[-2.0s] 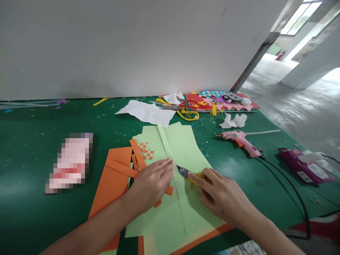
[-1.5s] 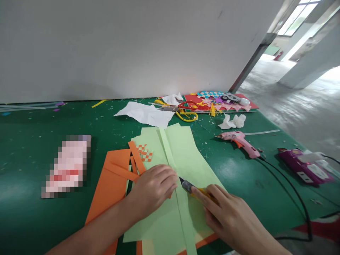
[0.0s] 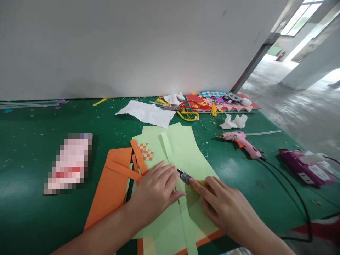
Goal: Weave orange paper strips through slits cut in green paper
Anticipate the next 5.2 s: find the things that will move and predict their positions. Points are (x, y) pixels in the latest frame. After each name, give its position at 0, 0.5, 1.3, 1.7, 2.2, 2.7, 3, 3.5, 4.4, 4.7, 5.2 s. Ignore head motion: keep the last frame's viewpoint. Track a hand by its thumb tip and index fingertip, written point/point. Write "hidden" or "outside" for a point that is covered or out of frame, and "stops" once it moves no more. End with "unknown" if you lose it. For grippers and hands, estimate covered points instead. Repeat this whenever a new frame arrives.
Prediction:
yellow utility knife: (197, 183) (199, 187) (191, 168) (194, 176) (193, 174) (190, 164) (190, 164) (187, 157) (192, 150) stops
orange paper strip: (135, 176) (135, 176) (135, 176) (135, 176) (135, 176) (135, 170) (142, 165) (140, 163) stops
light green paper strip: (172, 162) (173, 164) (172, 164) (176, 176) stops
left hand: (186, 191)/(181, 175) (184, 191)/(176, 162) (185, 191)/(177, 161) (184, 189)/(178, 166) (181, 184)/(176, 158) (182, 185)/(174, 157) (181, 186)/(172, 155) (182, 188)/(172, 156) (182, 188)/(173, 158) (181, 188)/(173, 159) (176, 178)/(173, 157)
right hand: (205, 196)/(191, 181) (206, 200)/(191, 183) (197, 176)/(185, 165) (200, 186)/(188, 172) (200, 183)/(187, 170) (195, 171)/(184, 160) (195, 171)/(184, 160) (192, 163)/(181, 152) (191, 175)/(183, 162) (186, 198)/(176, 178) (172, 179)/(168, 161)

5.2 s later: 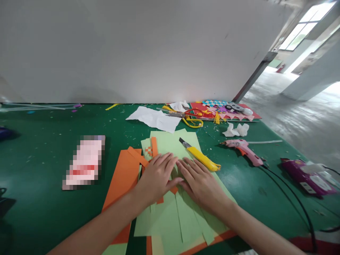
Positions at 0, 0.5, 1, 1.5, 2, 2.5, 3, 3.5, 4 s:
orange paper strip: (148, 165) (156, 172) (153, 170) (150, 164) (151, 158) (178, 147) (178, 150) (180, 150) (180, 153)
light green paper strip: (183, 180) (178, 179) (173, 177) (174, 177) (175, 175) (175, 173) (170, 173) stops
light green paper strip: (195, 206) (184, 199) (178, 187) (184, 183) (186, 182) (186, 181) (176, 183) (174, 185) (174, 185)
left hand: (183, 179)/(180, 160) (152, 146)/(159, 146) (151, 151)/(159, 150) (156, 156)/(165, 155) (163, 163)/(172, 161) (188, 196)/(191, 185) (182, 183)/(181, 180) (186, 188)/(190, 175) (182, 182)/(188, 172)
right hand: (179, 180)/(176, 164) (172, 187)/(169, 167) (163, 179)/(164, 173) (163, 183)/(165, 177) (174, 166)/(172, 172) (195, 158)/(190, 152) (189, 172)/(184, 171) (191, 174)/(185, 169) (195, 178)/(185, 174)

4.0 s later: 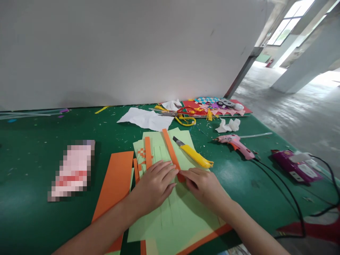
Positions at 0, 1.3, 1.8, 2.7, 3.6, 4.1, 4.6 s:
yellow utility knife: (192, 153) (208, 179) (207, 192) (201, 199) (202, 195) (198, 183) (197, 180)
left hand: (175, 183)/(181, 172) (172, 182)/(179, 177) (174, 182)/(180, 177) (174, 182)/(179, 178) stops
right hand: (189, 177)/(179, 174) (225, 188)/(205, 172) (226, 199)/(204, 188) (217, 214)/(201, 197) (211, 208)/(199, 193) (206, 192)/(195, 179) (205, 190)/(196, 178)

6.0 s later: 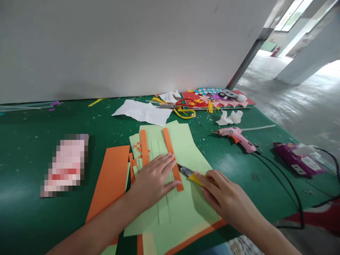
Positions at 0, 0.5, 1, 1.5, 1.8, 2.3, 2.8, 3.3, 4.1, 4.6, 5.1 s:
yellow utility knife: (196, 178) (193, 170) (197, 182) (196, 182) (195, 179) (193, 170) (197, 178) (197, 181) (193, 168) (197, 178) (196, 177)
orange paper strip: (172, 157) (172, 158) (175, 168) (175, 169) (175, 169) (175, 169) (177, 180) (177, 183) (177, 183) (183, 192) (183, 192)
left hand: (181, 182)/(177, 161) (182, 183)/(177, 161) (181, 183)/(179, 172) (181, 185)/(176, 166) (181, 185)/(177, 166) (181, 184)/(177, 167) (183, 189)/(179, 175) (183, 189)/(174, 160) (184, 191)/(175, 160) (182, 187)/(178, 166) (182, 184)/(176, 161)
right hand: (205, 187)/(195, 175) (201, 178)/(193, 168) (205, 191)/(196, 180) (206, 191)/(196, 180) (205, 187)/(196, 176) (202, 177)/(193, 167) (205, 186)/(195, 176) (205, 188)/(195, 178) (200, 174)/(192, 165) (206, 186)/(196, 175) (204, 184)/(195, 173)

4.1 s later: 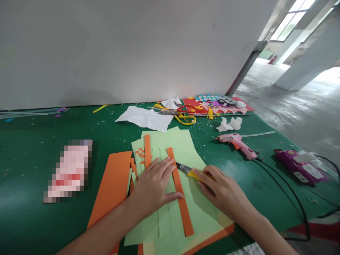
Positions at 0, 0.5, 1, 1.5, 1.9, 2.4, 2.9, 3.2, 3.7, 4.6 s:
yellow utility knife: (195, 175) (199, 185) (198, 183) (194, 173) (192, 167) (189, 163) (192, 154) (194, 156) (197, 158) hidden
orange paper strip: (179, 189) (184, 199) (184, 199) (184, 199) (184, 199) (184, 199) (185, 199) (185, 201) (174, 201) (172, 195)
orange paper strip: (148, 163) (148, 163) (148, 163) (148, 163) (148, 163) (148, 163) (148, 163) (148, 163) (145, 168) (159, 139)
left hand: (186, 198)/(177, 166) (183, 194)/(179, 173) (184, 191)/(177, 167) (183, 190)/(177, 167) (182, 190)/(178, 168) (182, 189)/(178, 167) (182, 189)/(177, 167) (184, 207)/(190, 190) (177, 197)/(180, 195) (178, 204)/(183, 201)
right hand: (202, 181)/(194, 171) (208, 193)/(198, 181) (205, 191)/(197, 179) (200, 180)/(192, 169) (197, 173)/(190, 163) (194, 168)/(188, 158) (195, 160)/(192, 149) (195, 167)/(189, 157) (165, 166)/(151, 164) (164, 138)/(161, 141)

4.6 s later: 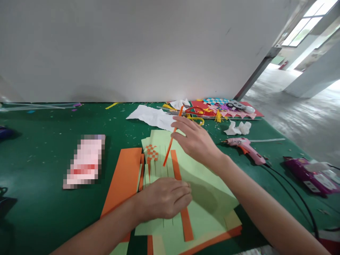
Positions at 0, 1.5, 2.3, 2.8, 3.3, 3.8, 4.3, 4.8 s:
yellow utility knife: hidden (203, 155) (220, 175) (223, 187) (222, 186) (214, 196) (211, 196) (211, 201)
orange paper strip: (173, 136) (187, 156) (183, 152) stops
left hand: (189, 199)/(193, 197) (187, 183)/(192, 167) (187, 184)/(193, 173) stops
right hand: (178, 136)/(173, 139) (200, 157)/(198, 148) (223, 179)/(213, 168) (223, 194)/(210, 183) (221, 193)/(209, 181) (218, 206)/(205, 193) (212, 207)/(202, 193) (215, 210)/(204, 196)

